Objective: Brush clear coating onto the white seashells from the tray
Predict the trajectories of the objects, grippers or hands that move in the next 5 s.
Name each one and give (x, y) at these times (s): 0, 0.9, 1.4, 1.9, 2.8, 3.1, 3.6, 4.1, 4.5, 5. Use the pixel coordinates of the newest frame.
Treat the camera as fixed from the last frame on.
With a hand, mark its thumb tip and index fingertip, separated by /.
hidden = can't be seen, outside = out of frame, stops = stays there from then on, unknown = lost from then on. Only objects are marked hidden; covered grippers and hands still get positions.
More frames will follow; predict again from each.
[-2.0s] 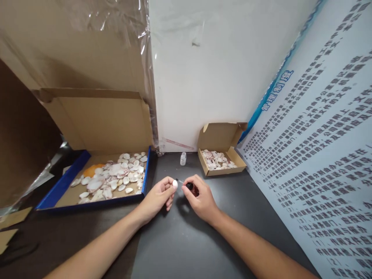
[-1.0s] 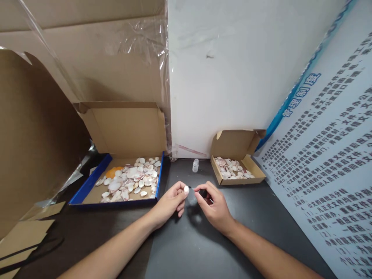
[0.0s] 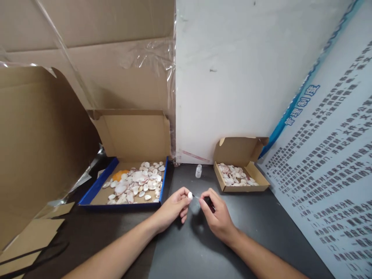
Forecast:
small brush with black cap handle: (204, 200) (204, 205) (206, 205) (206, 217) (206, 205) (209, 202) (202, 199) (201, 200) (203, 203) (205, 201)
right hand: (201, 198)/(200, 203) (201, 213)/(200, 214) (204, 209)/(206, 216) (201, 218)/(203, 222) (201, 208)/(203, 215) (207, 202)/(206, 208) (201, 203)/(200, 200) (198, 203)/(198, 197) (200, 205)/(197, 205) (202, 204)/(197, 204)

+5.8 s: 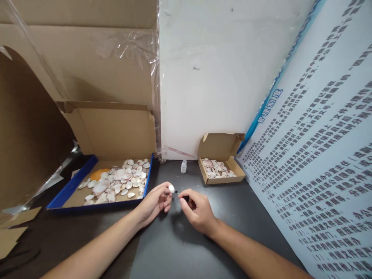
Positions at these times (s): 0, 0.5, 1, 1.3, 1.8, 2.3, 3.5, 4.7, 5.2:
right hand: (182, 201)/(179, 201) (183, 201)/(178, 202) (183, 200)/(177, 200) (181, 200)/(179, 203) (176, 207)/(174, 209) (179, 206)/(178, 206) (180, 206)/(181, 204) (179, 207)/(179, 207) (179, 205)/(179, 210)

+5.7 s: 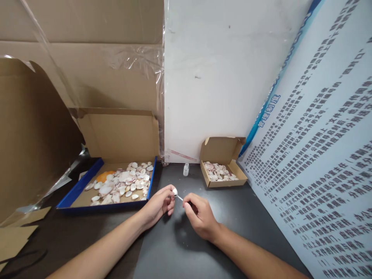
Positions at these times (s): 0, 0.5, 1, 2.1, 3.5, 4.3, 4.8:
right hand: (184, 203)/(183, 210) (187, 199)/(187, 211) (186, 200)/(185, 208) (184, 204)/(184, 209) (185, 207)/(183, 209) (185, 206)/(179, 203) (186, 205)/(181, 205)

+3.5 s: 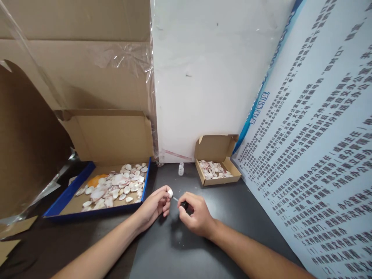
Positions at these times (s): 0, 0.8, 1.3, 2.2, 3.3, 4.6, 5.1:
right hand: (180, 207)/(178, 209) (180, 206)/(174, 203) (181, 205)/(176, 205) (181, 207)/(174, 204) (181, 204)/(178, 198) stops

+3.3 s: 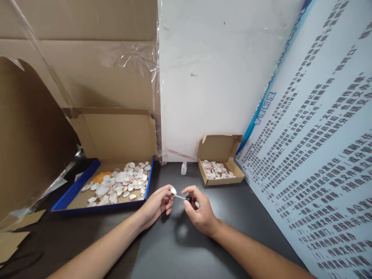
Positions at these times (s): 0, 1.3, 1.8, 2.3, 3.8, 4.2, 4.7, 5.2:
right hand: (184, 203)/(181, 196) (184, 201)/(183, 197) (184, 200)/(183, 197) (185, 201)/(185, 195) (185, 195)/(183, 193) stops

